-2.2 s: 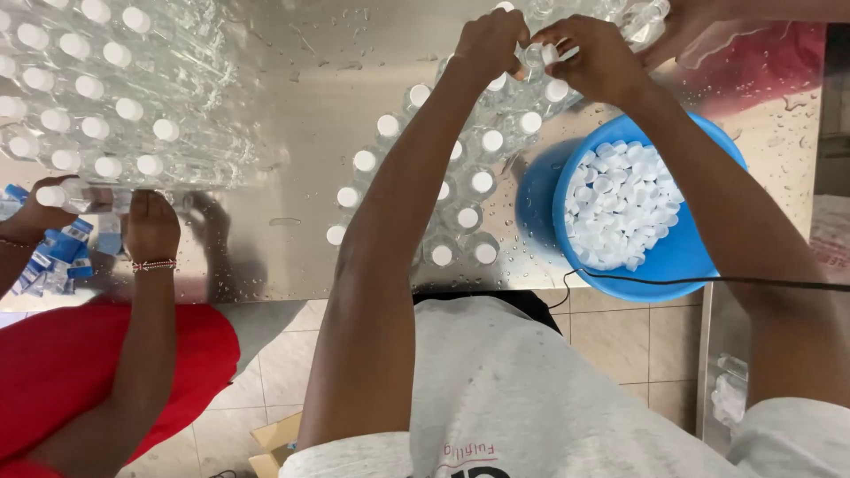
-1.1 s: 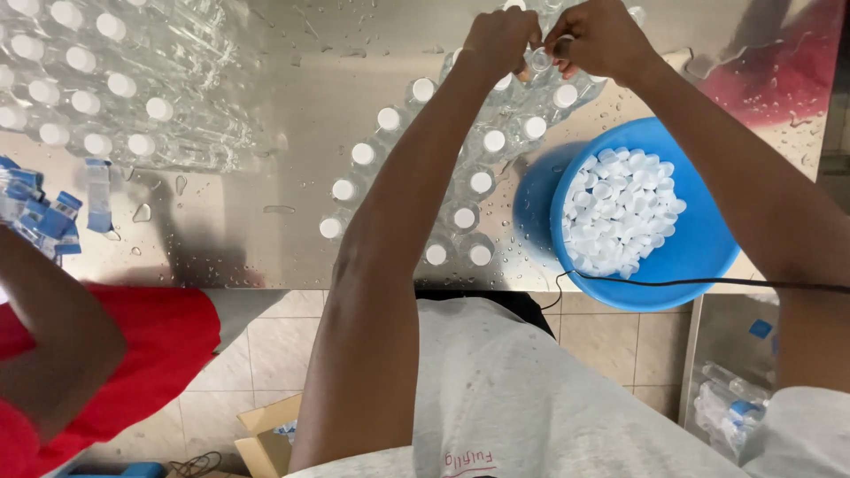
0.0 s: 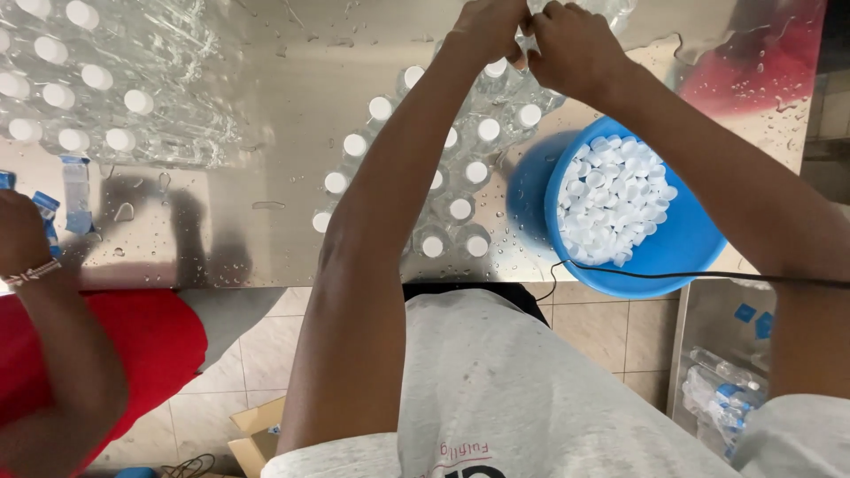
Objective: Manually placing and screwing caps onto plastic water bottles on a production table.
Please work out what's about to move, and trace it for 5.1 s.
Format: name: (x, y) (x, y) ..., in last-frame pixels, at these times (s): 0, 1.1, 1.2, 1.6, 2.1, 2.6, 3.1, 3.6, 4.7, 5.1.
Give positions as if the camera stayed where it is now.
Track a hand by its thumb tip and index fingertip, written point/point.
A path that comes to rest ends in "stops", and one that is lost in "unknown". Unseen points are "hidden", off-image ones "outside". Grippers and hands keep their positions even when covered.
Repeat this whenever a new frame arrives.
white bottle cap: hidden hidden hidden (546, 34) (532, 37) (527, 35) (521, 34) stops
handful of white bottle caps: hidden hidden hidden hidden (477, 48) (472, 44) (475, 47) (475, 53) (482, 64) (483, 65)
left hand: (515, 68)/(522, 38) (510, 38)/(520, 36) (525, 66)/(530, 29) (515, 32)/(522, 37) (501, 53)/(507, 50) (502, 46)/(507, 43) (500, 45)/(506, 33) (517, 38)/(510, 36) (523, 27)/(517, 45) (514, 46)/(511, 46)
right hand: (532, 51)/(531, 32) (521, 51)/(532, 35) (531, 55)/(543, 14) (528, 61)/(543, 30) (521, 67)/(552, 51) (513, 65)/(550, 54) (511, 60)/(535, 52) (515, 60)/(521, 31) stops

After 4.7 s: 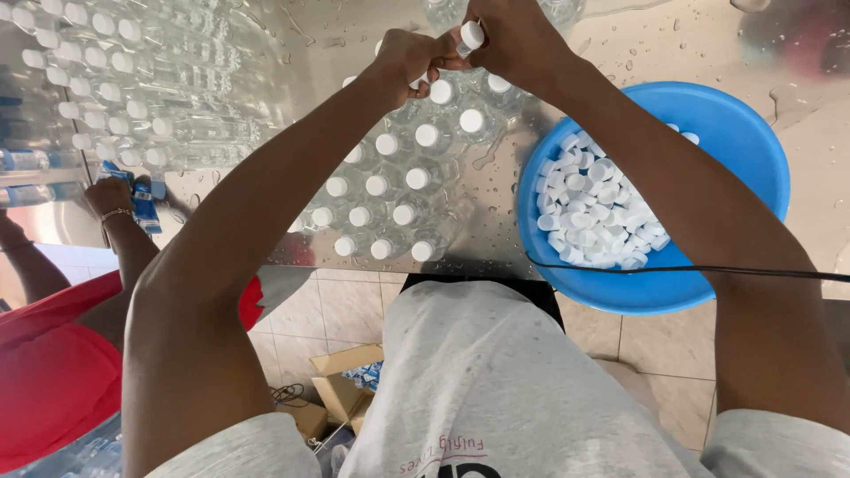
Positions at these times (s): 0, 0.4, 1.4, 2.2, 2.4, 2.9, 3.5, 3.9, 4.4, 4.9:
clear plastic water bottle: hidden hidden (385, 117) (273, 257) (252, 268) (222, 281) (231, 269) (252, 276) (212, 280) (221, 282)
white bottle cap: (471, 35) (471, 38) (426, 56) (291, 228) (265, 250) hidden hidden hidden hidden hidden
white plastic cap ring: hidden hidden (400, 74) (267, 221) (241, 238) (203, 251) (219, 233) (247, 247) (187, 260) (201, 254)
left hand: (458, 37)/(455, 56) (453, 57)/(450, 57) (443, 155)/(399, 33) (340, 258)/(315, 195) (327, 263)/(304, 199) (303, 272)/(282, 208) (310, 263)/(284, 203) (323, 276)/(304, 219) (302, 268)/(278, 204) (305, 275)/(283, 215)
right hand: (462, 62)/(478, 42) (467, 63)/(474, 41) (387, 115)/(386, 67) (292, 235)/(261, 226) (261, 246)/(236, 241) (229, 267)/(202, 254) (237, 234)/(214, 243) (247, 231)/(249, 254) (206, 278)/(192, 265) (221, 264)/(205, 266)

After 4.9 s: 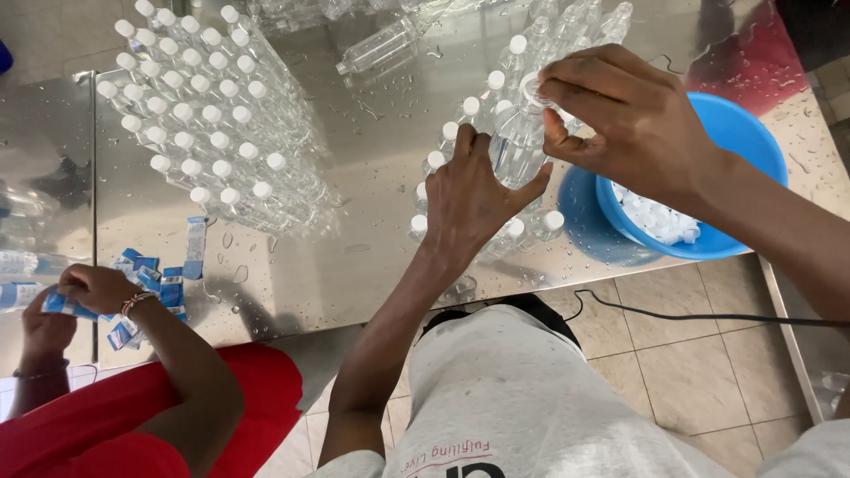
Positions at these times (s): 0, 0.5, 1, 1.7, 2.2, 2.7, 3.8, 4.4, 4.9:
clear plastic water bottle: (519, 141) (510, 146) (511, 148) (524, 149) (530, 220) (544, 263) (541, 242) (539, 245) (537, 248)
white plastic cap ring: (534, 90) (523, 96) (526, 99) (556, 168) (576, 214) (602, 258) (593, 230) (595, 235) (592, 246)
left hand: (548, 168)/(486, 152) (540, 170)/(479, 157) (539, 173)/(480, 160) (535, 188)/(482, 151) (537, 256)/(494, 200) (564, 279)/(513, 244) (541, 259)/(507, 233) (540, 263)/(508, 234) (512, 251)/(504, 238)
right hand: (547, 100)/(541, 96) (535, 112)/(528, 102) (535, 116)/(528, 110) (555, 153)/(529, 107) (584, 226)/(569, 208) (605, 258)/(600, 259) (599, 230)/(586, 231) (601, 238)/(594, 239) (600, 248)/(600, 248)

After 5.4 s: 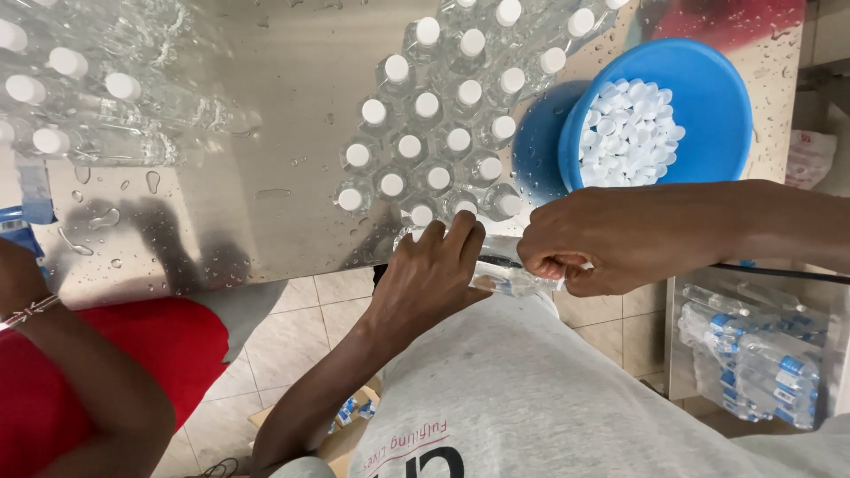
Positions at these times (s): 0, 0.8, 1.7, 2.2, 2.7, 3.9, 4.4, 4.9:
clear plastic water bottle: (493, 264) (478, 258) (478, 257) (483, 278) (483, 242) (468, 334) (483, 348) (494, 358)
left hand: (483, 264)/(460, 238) (483, 277)/(449, 241) (479, 273)/(451, 243) (489, 304)/(463, 252) (500, 279)/(457, 222) (478, 342)/(496, 282) (495, 351)/(517, 292) (515, 358)/(493, 333)
right hand: (563, 287)/(573, 285) (552, 274)/(524, 284) (581, 257)/(533, 298) (592, 280)/(566, 320) (554, 213)/(526, 204) (546, 260)/(526, 256) (567, 273)/(552, 261) (564, 282)/(575, 269)

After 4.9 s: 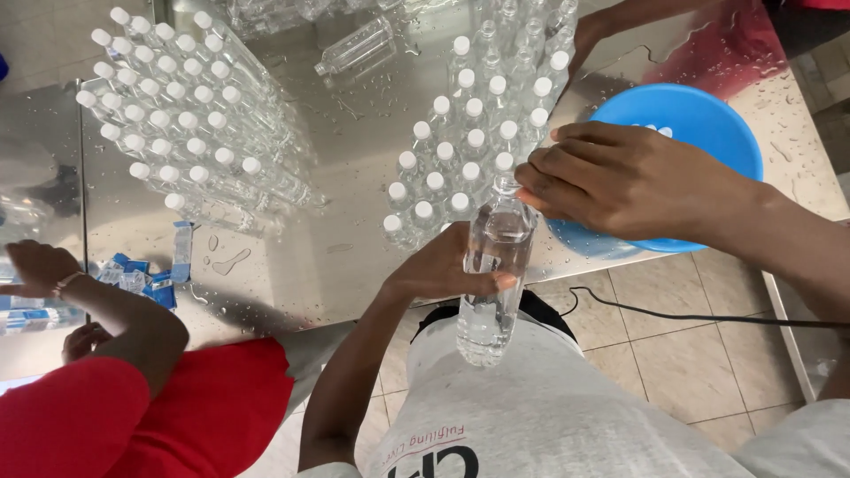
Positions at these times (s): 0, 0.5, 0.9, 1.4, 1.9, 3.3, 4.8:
clear plastic water bottle: (495, 276) (496, 245) (493, 226) (504, 213) (524, 184) (565, 70) (559, 76)
handful of white bottle caps: hidden hidden hidden hidden hidden (538, 139) (496, 134)
white plastic cap ring: hidden hidden hidden (544, 128) (750, 164) hidden hidden
left hand: (516, 279)/(503, 278) (526, 257)/(498, 265) (521, 234)/(485, 235) (528, 243)/(487, 230) (562, 209)/(509, 182) (546, 126)/(535, 109) (500, 113)/(503, 110)
right hand: (529, 191)/(531, 174) (531, 190)/(541, 178) (518, 173)/(532, 164) (550, 125)/(546, 139) (743, 161)/(752, 162) (552, 86)/(569, 38) (563, 46)/(555, 57)

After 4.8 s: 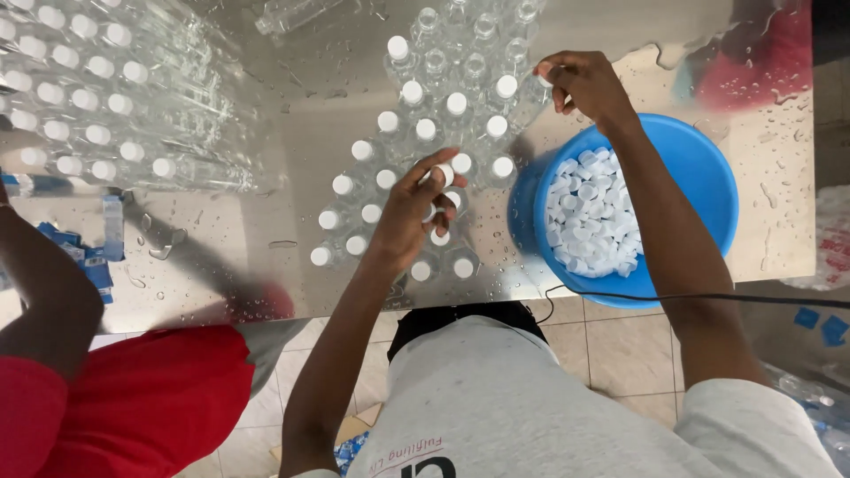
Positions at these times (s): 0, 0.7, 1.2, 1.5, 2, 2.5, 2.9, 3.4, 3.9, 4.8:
clear plastic water bottle: (332, 259) (332, 259) (332, 259) (332, 259) (332, 259) (332, 259) (332, 254) (322, 287) (285, 331) (293, 279)
handful of white bottle caps: (440, 186) (435, 122) (440, 56) (438, 57) hidden hidden hidden hidden hidden hidden
left hand: (441, 171)/(455, 151) (440, 109)/(446, 85) (445, 49)/(443, 47) (448, 53)/(440, 58) (448, 56)/(427, 67) (310, 254)/(277, 224) (353, 266)/(337, 240) (316, 273)/(339, 271) (307, 349)/(311, 288) (313, 297)/(271, 267)
right hand: (542, 66)/(533, 75) (478, 75)/(477, 51) (467, 64)/(464, 58) (458, 65)/(465, 61) (468, 66)/(471, 61) (461, 234)/(455, 222) (396, 307)/(396, 296) (317, 304)/(319, 296) (284, 291)/(306, 282) (308, 232)/(327, 249)

